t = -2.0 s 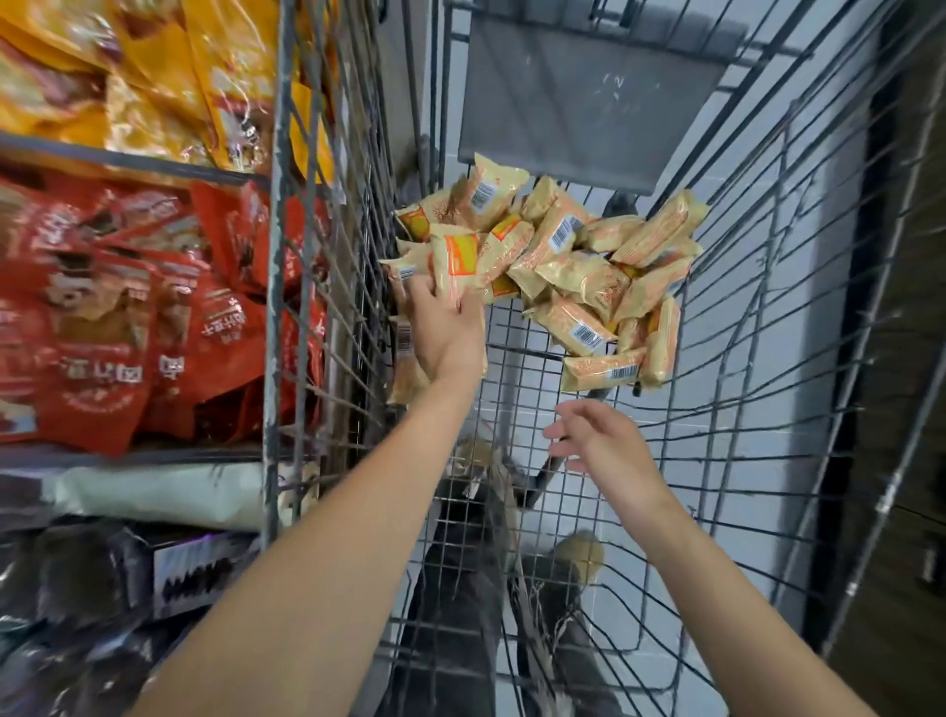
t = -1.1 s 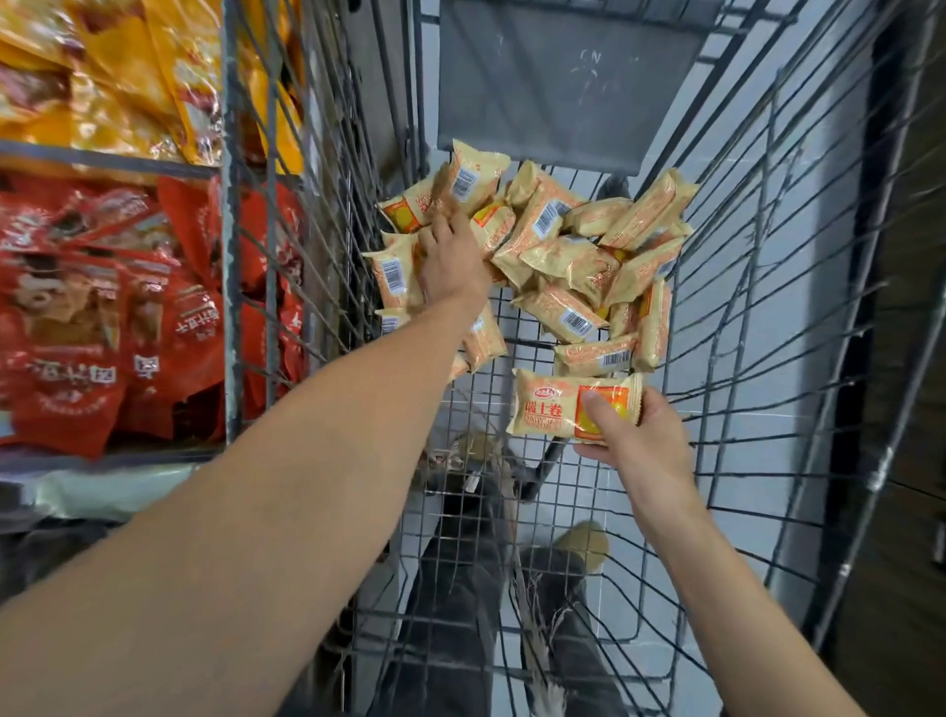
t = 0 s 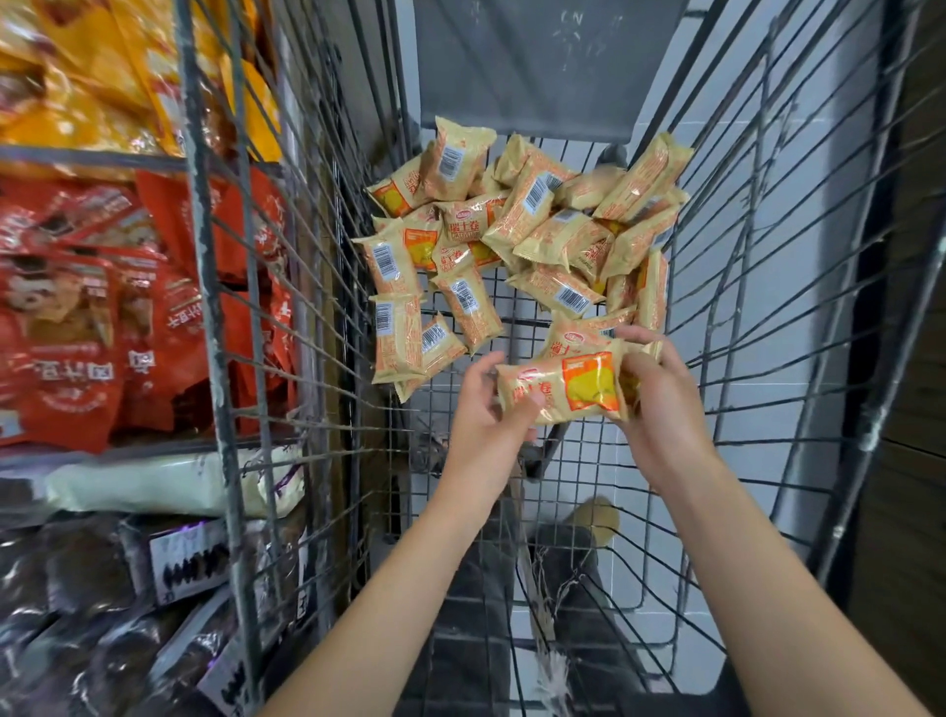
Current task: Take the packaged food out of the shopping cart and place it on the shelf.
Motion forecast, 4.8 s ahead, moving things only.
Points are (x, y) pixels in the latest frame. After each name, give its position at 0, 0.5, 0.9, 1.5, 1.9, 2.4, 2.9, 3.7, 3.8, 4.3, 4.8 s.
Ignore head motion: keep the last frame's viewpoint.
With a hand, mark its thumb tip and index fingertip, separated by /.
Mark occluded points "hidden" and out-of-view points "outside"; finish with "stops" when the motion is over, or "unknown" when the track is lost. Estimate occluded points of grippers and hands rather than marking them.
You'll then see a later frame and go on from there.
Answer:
beige Swiss roll packet: (562, 384) (591, 381) (596, 389) (622, 413) (719, 643) outside hidden hidden hidden hidden hidden
beige Swiss roll packet: (469, 306) (469, 306) (473, 306) (488, 331) (430, 669) hidden outside hidden hidden hidden hidden
left hand: (539, 393)/(509, 347) (550, 379)/(543, 320) (460, 302)/(446, 288) (495, 335)/(475, 316) (416, 555)/(484, 535) outside outside unknown
right hand: (620, 351)/(606, 334) (565, 378)/(562, 356) (573, 378)/(599, 363) (599, 397)/(633, 382) (656, 620)/(722, 569) outside outside unknown

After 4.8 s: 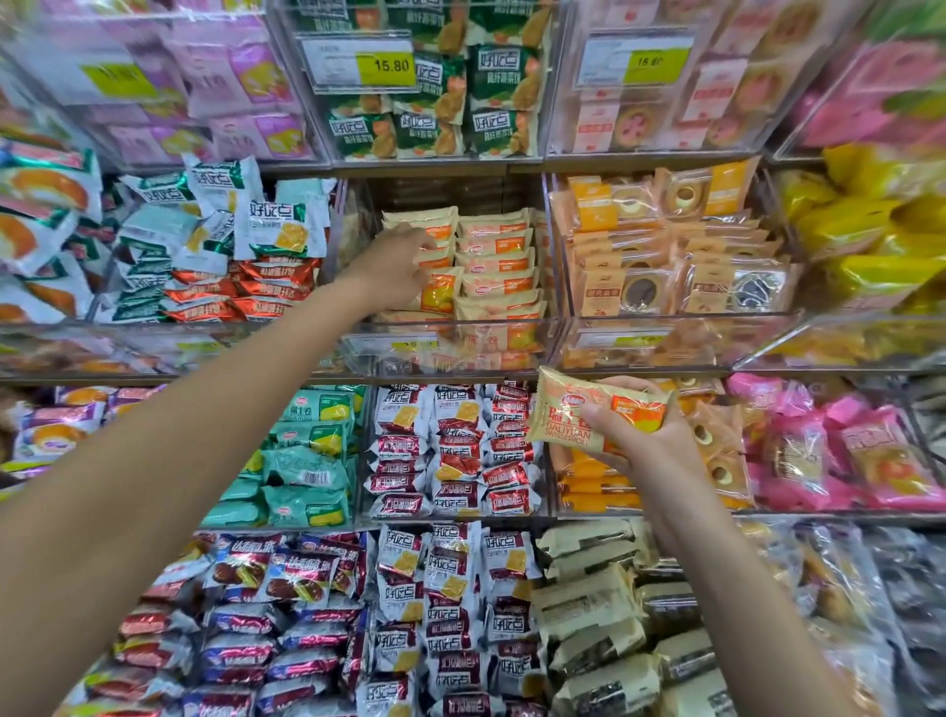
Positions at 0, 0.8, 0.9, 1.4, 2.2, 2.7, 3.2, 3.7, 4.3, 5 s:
beige Swiss roll packet: (599, 414) (484, 335) (449, 275) (429, 307) (426, 309) (425, 311) (429, 326) hidden hidden hidden
left hand: (427, 268)/(433, 244) (483, 350)/(498, 313) (436, 287)/(444, 245) (417, 315)/(426, 273) (424, 315)/(429, 304) (431, 310)/(430, 296) (604, 453)/(624, 453) outside outside outside
right hand: (578, 405)/(605, 381) (524, 289)/(504, 306) (519, 280)/(527, 273) (527, 306)/(539, 280) (529, 309)/(536, 295) (527, 308)/(531, 297) (718, 494)/(698, 478) outside outside outside

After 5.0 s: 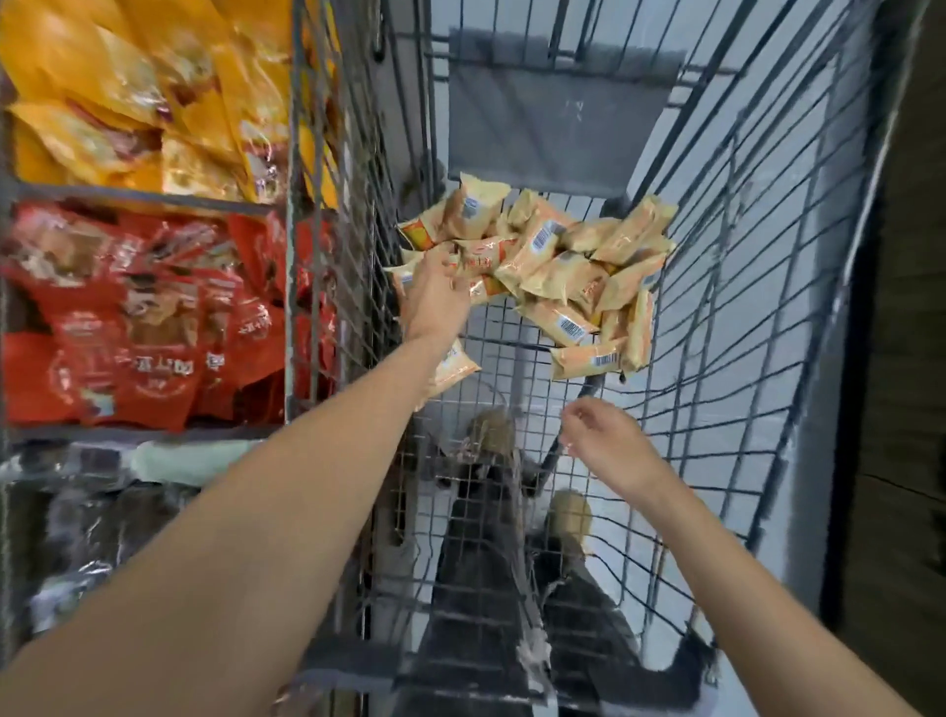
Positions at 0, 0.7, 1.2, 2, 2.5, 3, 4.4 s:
beige Swiss roll packet: (476, 205) (478, 217) (562, 359) (555, 377) (561, 347) (562, 359) (594, 376)
beige Swiss roll packet: (485, 253) (485, 253) (485, 253) (485, 253) (485, 253) (494, 252) (556, 389)
left hand: (457, 274)/(453, 261) (496, 230)/(457, 212) (574, 392)/(555, 339) (546, 352)/(544, 326) (510, 327)/(508, 319) (475, 257)/(467, 232) (487, 313)/(502, 305)
right hand: (565, 411)/(551, 424) (550, 359)/(535, 359) (601, 323)/(559, 339) (565, 345)/(573, 333) (561, 350)/(569, 335) (564, 361)/(572, 350) (551, 367)/(574, 359)

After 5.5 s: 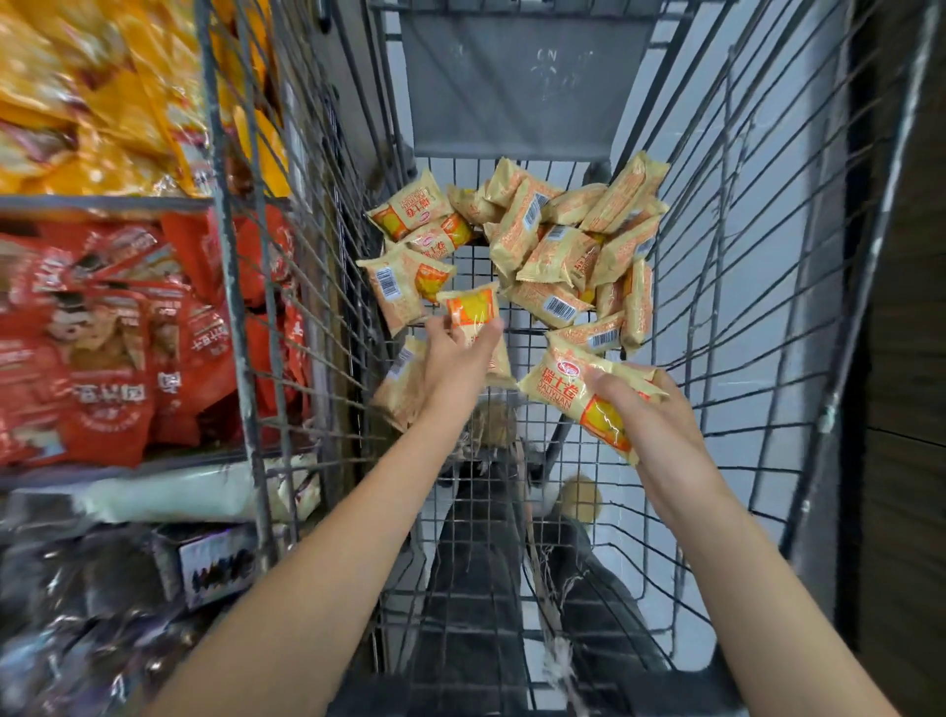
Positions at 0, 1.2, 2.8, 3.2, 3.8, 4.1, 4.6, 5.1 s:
beige Swiss roll packet: (628, 375) outside hidden hidden hidden hidden hidden hidden
beige Swiss roll packet: (587, 396) outside hidden hidden hidden hidden hidden hidden
beige Swiss roll packet: (476, 333) outside hidden hidden hidden hidden hidden hidden
left hand: (496, 317)/(461, 312) outside unknown
right hand: (582, 373)/(601, 364) outside unknown

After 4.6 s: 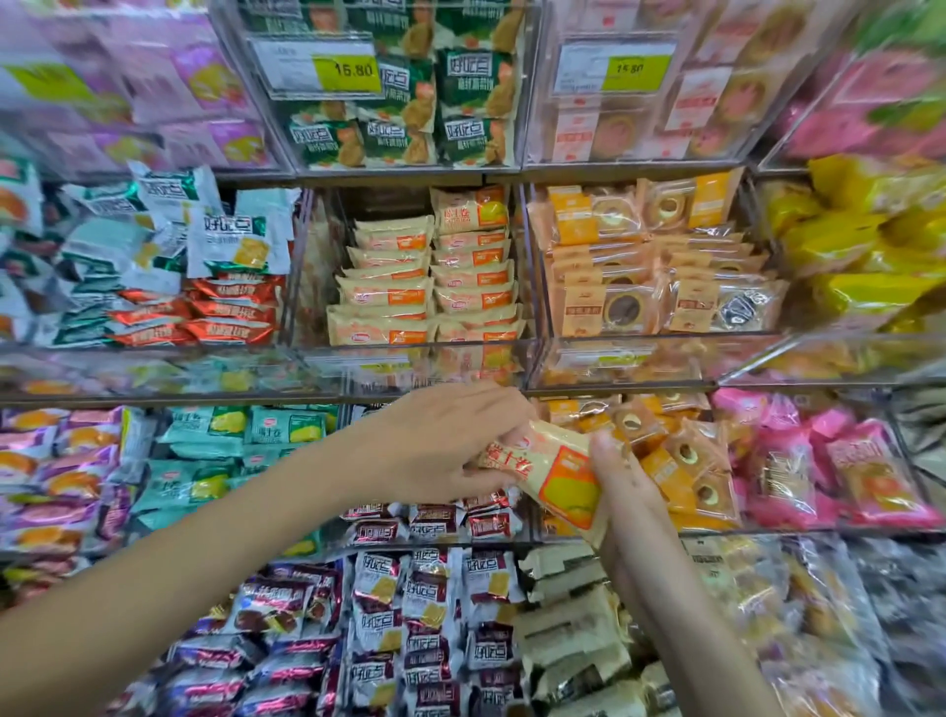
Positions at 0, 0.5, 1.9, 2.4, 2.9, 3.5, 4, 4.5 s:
beige Swiss roll packet: (608, 471) (588, 461) (467, 240) (487, 230) (486, 240) hidden hidden hidden
beige Swiss roll packet: (547, 470) (469, 225) hidden hidden hidden hidden hidden hidden
left hand: (516, 479)/(503, 443) (457, 233)/(442, 217) (454, 267)/(438, 242) (492, 253)/(471, 230) (486, 247)/(491, 216) (558, 599)/(579, 602) outside outside
right hand: (593, 441)/(563, 427) (623, 444)/(594, 436) (581, 271)/(590, 259) (581, 266)/(588, 263) (581, 270)/(588, 265) (657, 612)/(643, 584) outside outside

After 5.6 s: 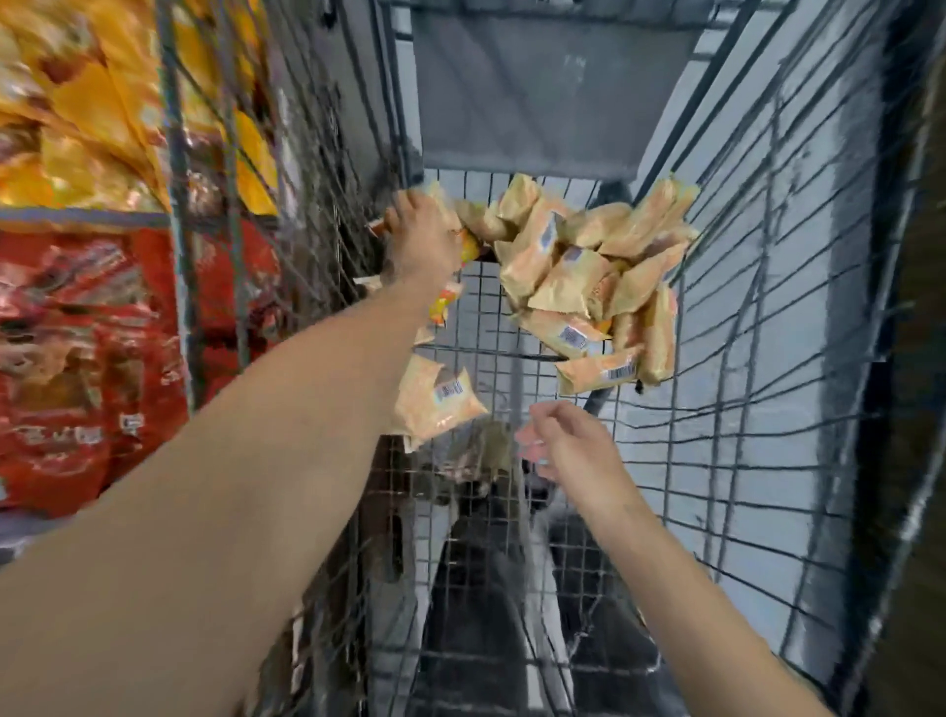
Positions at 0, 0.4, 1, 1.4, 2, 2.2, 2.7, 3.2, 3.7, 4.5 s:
beige Swiss roll packet: (421, 210) (439, 220) (579, 365) (588, 379) (592, 392) (604, 391) (610, 390) (604, 367) (613, 397) (694, 490)
beige Swiss roll packet: (440, 302) (440, 302) (440, 302) (451, 305) (489, 240) (566, 335) (546, 392) (565, 396) (574, 429) (629, 508)
beige Swiss roll packet: hidden hidden (405, 286) (405, 286) (405, 286) (405, 286) (405, 286) (405, 286) (410, 277) (553, 499)
left hand: (438, 230)/(413, 195) (446, 228)/(414, 198) (534, 324)/(526, 340) (459, 258)/(430, 235) (499, 262)/(472, 242) (555, 356)/(551, 329) (510, 376)/(528, 367) (520, 341)/(510, 331) (433, 307)/(393, 268) (496, 392)/(533, 375)
right hand: (535, 406)/(524, 415) (551, 382)/(533, 379) (577, 356)/(578, 344) (596, 361)/(595, 352) (595, 374)/(603, 363) (600, 369)/(613, 359) (573, 376)/(572, 363) (544, 379)/(559, 352) (565, 407)/(581, 385) (617, 486)/(642, 451)

